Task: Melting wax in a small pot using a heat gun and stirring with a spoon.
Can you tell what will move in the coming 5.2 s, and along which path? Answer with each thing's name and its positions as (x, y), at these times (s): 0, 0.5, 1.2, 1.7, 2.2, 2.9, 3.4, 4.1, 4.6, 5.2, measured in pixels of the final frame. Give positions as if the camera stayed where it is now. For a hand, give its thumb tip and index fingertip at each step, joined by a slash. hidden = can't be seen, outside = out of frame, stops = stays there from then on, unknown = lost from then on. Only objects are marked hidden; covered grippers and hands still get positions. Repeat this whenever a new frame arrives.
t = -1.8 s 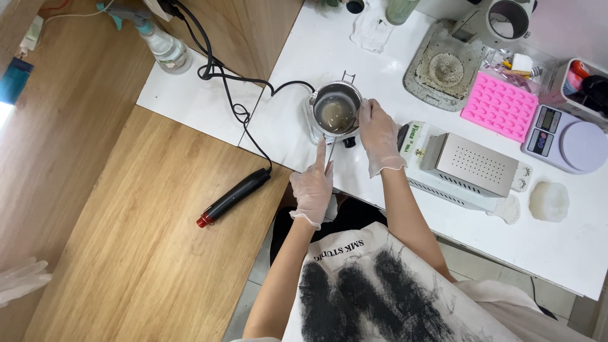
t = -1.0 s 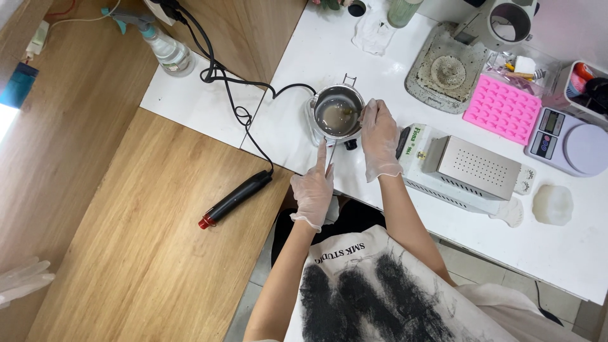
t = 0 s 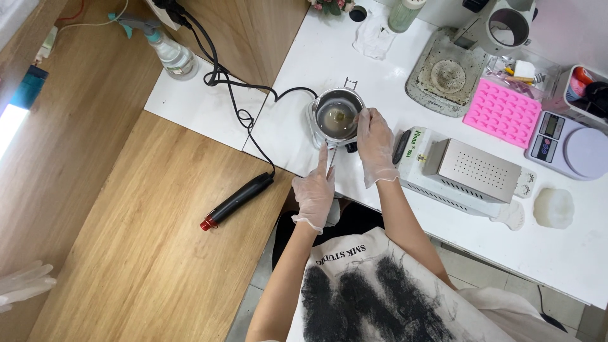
right hand: (366, 110)/(359, 121) (369, 111)/(362, 125) (369, 112)/(372, 121) (365, 111)/(361, 122) (365, 113)/(358, 125) (362, 113)/(355, 120) (367, 112)/(360, 124) stops

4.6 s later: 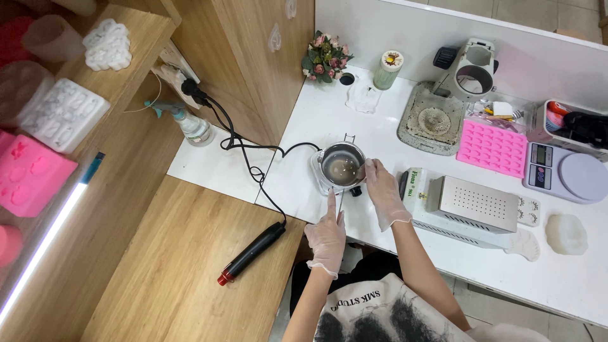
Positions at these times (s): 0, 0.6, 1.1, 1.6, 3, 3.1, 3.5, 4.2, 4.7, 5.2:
small gold stirring spoon: (357, 171) (357, 168) (357, 166) (357, 165) (359, 167) (357, 169) (354, 168) (353, 164) (348, 162) (347, 163)
right hand: (368, 160)/(365, 170) (372, 162)/(364, 167) (373, 160)/(364, 163) (373, 160)/(363, 165) (373, 159)/(364, 167) (372, 159)/(364, 171) (367, 160)/(360, 167) (368, 147)/(363, 159) (361, 151)/(355, 159) (362, 151)/(357, 163)

